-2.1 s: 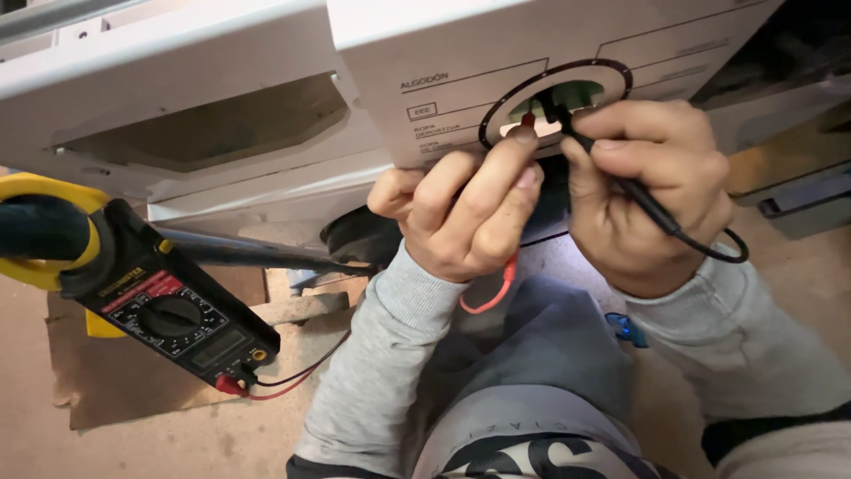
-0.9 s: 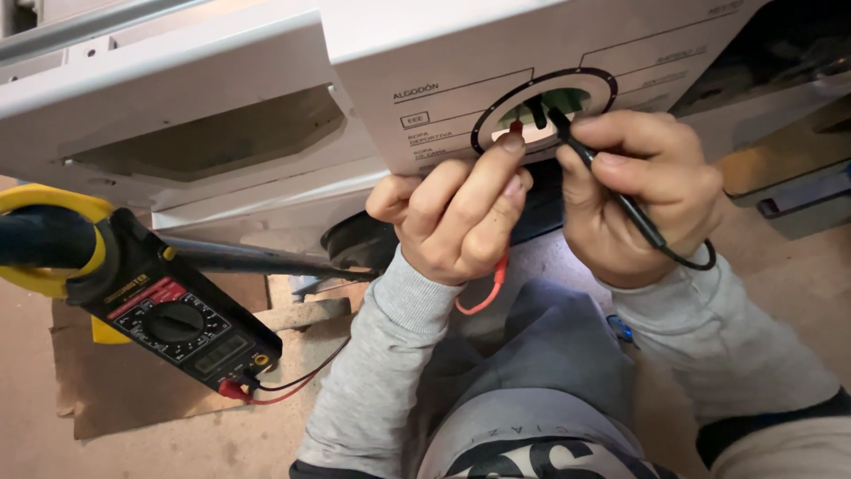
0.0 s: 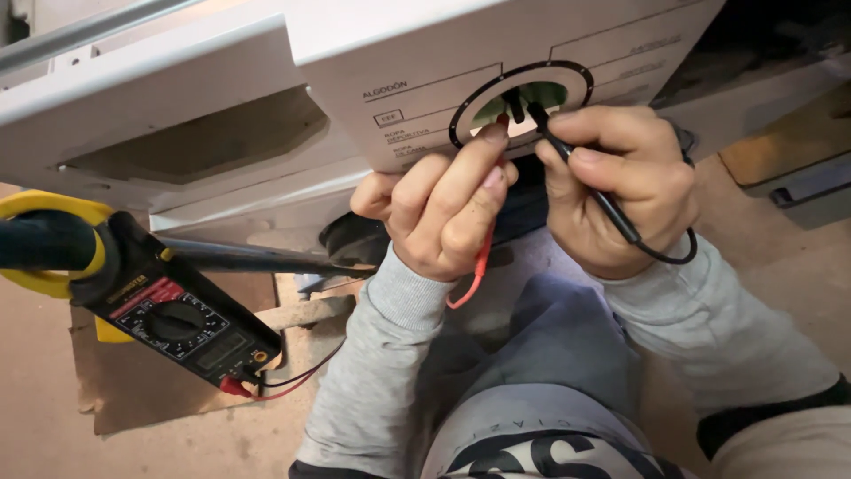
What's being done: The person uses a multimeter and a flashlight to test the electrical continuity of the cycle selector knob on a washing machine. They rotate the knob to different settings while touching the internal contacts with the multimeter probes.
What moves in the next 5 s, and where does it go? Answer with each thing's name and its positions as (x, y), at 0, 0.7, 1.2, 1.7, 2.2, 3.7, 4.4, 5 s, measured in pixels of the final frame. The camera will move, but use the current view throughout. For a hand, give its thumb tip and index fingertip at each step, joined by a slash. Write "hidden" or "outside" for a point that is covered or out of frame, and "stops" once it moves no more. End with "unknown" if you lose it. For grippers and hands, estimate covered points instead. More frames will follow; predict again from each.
red multimeter probe: (493, 197) (492, 197) (492, 197) (491, 196) (490, 197) (506, 206) stops
black multimeter probe: (588, 177) (589, 178) (588, 176) (594, 175) (588, 174) (621, 174) (623, 177) (622, 183)
left hand: (513, 162)/(492, 179) (510, 160)/(489, 178) (511, 161)/(491, 177) (510, 159)/(490, 176) (509, 160)/(489, 177) (508, 177)/(502, 185) stops
right hand: (537, 149)/(576, 155) (539, 149)/(577, 157) (538, 148)/(579, 155) (540, 149)/(580, 155) (536, 148)/(583, 153) (576, 157)/(618, 162) (575, 149)/(622, 163) (571, 151)/(627, 158)

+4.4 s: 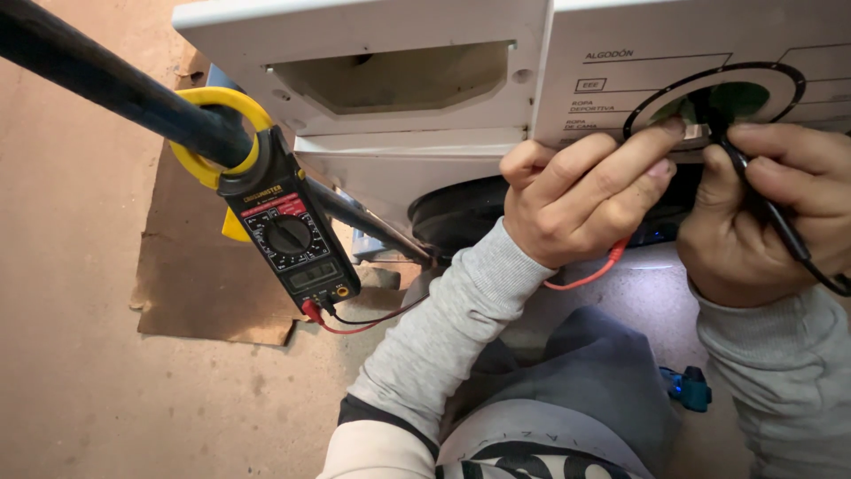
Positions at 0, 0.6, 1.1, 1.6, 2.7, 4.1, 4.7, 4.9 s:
red multimeter probe: (646, 190) (649, 193) (653, 191) (636, 186) (638, 187) (631, 183) (626, 183) (625, 177)
black multimeter probe: (759, 190) (763, 193) (771, 198) (746, 184) (747, 185) (734, 189) (727, 191) (726, 185)
left hand: (654, 168)/(653, 171) (658, 166)/(654, 173) (655, 172)/(657, 172) (646, 160)/(644, 166) (654, 161)/(646, 167) (645, 152)/(632, 168) (639, 156)/(631, 162) (636, 152)/(630, 158)
right hand: (711, 156)/(763, 176) (710, 156)/(777, 169) (720, 151)/(761, 161) (691, 153)/(759, 164) (692, 148)/(764, 161) (684, 150)/(746, 166) stops

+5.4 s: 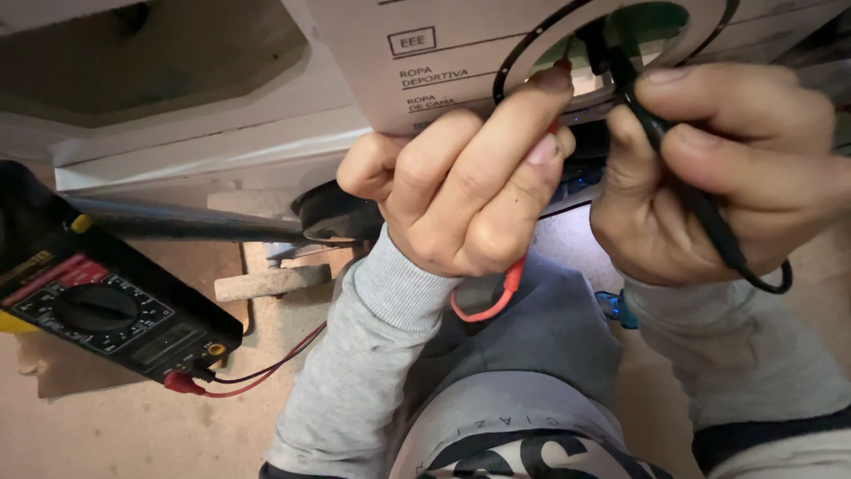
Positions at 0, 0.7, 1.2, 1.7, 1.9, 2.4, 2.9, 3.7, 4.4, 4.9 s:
red multimeter probe: (540, 173) (578, 198) (548, 204) (548, 200) (553, 198) (555, 198) (554, 195) (555, 196) (554, 197) (578, 207)
black multimeter probe: (679, 164) (707, 105) (690, 172) (692, 177) (690, 177) (693, 174) (693, 171) (676, 169) (682, 176) (718, 175)
left hand: (556, 125)/(543, 150) (574, 169)/(581, 168) (544, 165)/(559, 166) (552, 139)/(559, 180) (554, 139)/(561, 178) (554, 140)/(565, 177) (553, 145)/(564, 180) (550, 143)/(564, 180) (554, 161)/(568, 171) (572, 181)/(590, 185)
right hand: (609, 118)/(702, 137) (690, 145)/(684, 116) (637, 117)/(699, 137) (613, 134)/(716, 147) (613, 134)/(710, 145) (614, 133)/(725, 140) (608, 137)/(715, 138) (600, 131)/(700, 139) (614, 118)/(696, 142) (659, 151)/(706, 145)

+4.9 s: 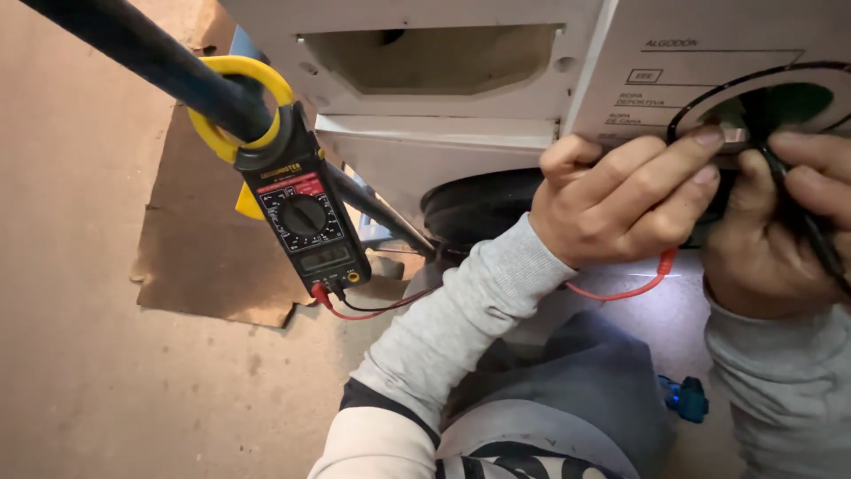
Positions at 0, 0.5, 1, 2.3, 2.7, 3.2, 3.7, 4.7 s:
black multimeter probe: (798, 206) (787, 203) (785, 195) (798, 210) (808, 213) (791, 201) (804, 199) (794, 193)
left hand: (684, 180)/(705, 176) (678, 176)/(701, 177) (680, 165)/(690, 177) (691, 179)/(707, 178) (687, 180)/(708, 177) (686, 165)/(701, 175) stops
right hand: (749, 183)/(791, 181) (734, 158)/(806, 183) (727, 156)/(802, 175) (748, 175)/(805, 191) (759, 158)/(812, 183) (737, 158)/(820, 179) (748, 161)/(832, 177) (733, 145)/(814, 163)

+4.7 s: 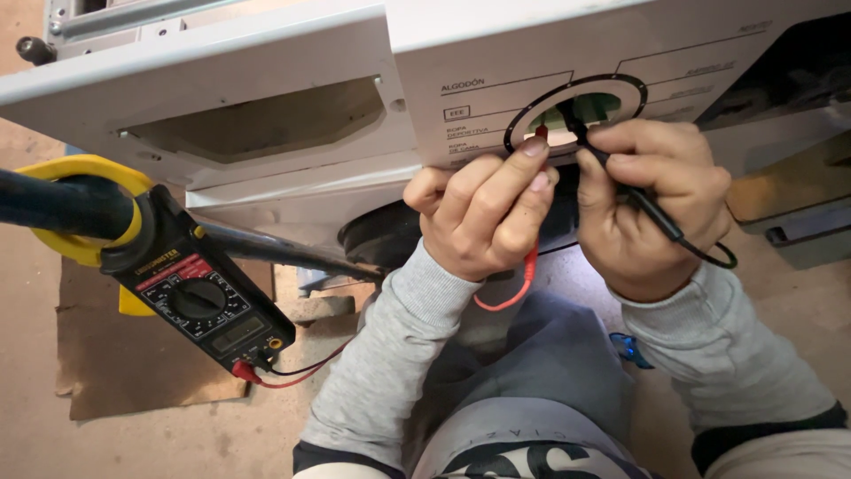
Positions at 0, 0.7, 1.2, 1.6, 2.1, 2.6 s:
black multimeter probe: (629, 184) (627, 183) (633, 190) (649, 187) (640, 194) (646, 194)
right hand: (575, 146)/(634, 156) (575, 148)/(634, 158) (588, 152)/(630, 161) (612, 174)/(635, 168) (590, 164)/(650, 169) (594, 169)/(663, 173)

